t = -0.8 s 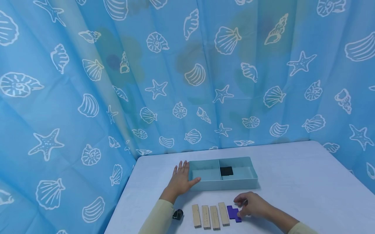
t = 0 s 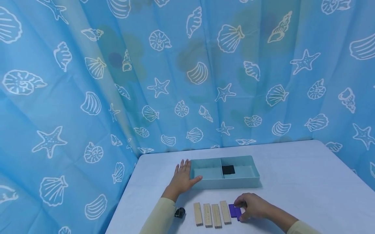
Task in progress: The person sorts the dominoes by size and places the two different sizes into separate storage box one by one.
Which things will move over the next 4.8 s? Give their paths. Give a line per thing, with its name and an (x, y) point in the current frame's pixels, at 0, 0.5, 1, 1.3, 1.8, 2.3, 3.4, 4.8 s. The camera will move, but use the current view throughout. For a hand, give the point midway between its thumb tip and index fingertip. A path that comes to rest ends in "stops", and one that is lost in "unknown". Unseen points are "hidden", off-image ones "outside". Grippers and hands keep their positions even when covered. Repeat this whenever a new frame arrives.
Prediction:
small purple domino: (238, 213) (239, 213) (239, 214) (239, 216) (238, 209) (238, 202) (233, 189) (236, 170)
right hand: (237, 209) (239, 209) (239, 210) (238, 210) (235, 204) (238, 195) (233, 182) (237, 165)

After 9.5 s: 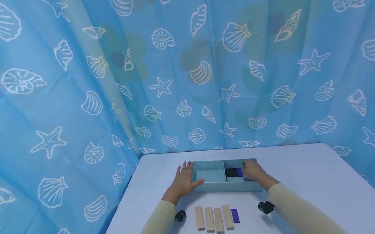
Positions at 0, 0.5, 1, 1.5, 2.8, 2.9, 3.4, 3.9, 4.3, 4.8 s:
right hand: (244, 164) (245, 164) (248, 164) (247, 172) (247, 188) (247, 189) (243, 196) (241, 199) (239, 204) (238, 207)

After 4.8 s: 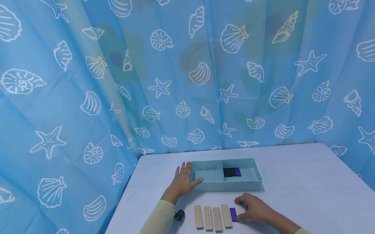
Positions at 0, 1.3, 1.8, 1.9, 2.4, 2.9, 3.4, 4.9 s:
small purple domino: (233, 215) (234, 215) (234, 217) (234, 217) (233, 218) (234, 218) (234, 210) (240, 176)
right hand: (236, 207) (235, 211) (236, 211) (236, 212) (236, 212) (235, 211) (237, 204) (241, 173)

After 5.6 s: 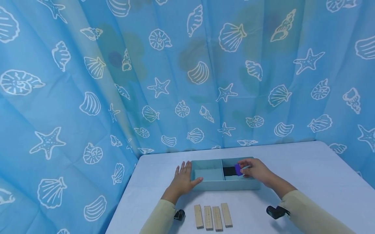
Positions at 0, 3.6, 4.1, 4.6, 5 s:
right hand: (240, 165) (242, 162) (246, 157) (244, 160) (243, 159)

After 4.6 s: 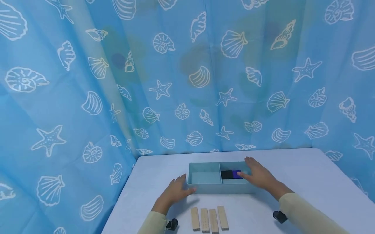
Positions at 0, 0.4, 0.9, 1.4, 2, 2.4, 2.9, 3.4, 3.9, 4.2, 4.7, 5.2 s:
large wooden domino: (195, 218) (195, 218) (195, 218) (195, 218) (194, 218) (195, 217) (196, 216) (195, 209) (196, 202) (197, 188) (204, 172) (208, 169)
left hand: (194, 178) (192, 191) (194, 202) (198, 212) (199, 213) (199, 209) (200, 208) (200, 203) (200, 196) (201, 181) (206, 166) (211, 164)

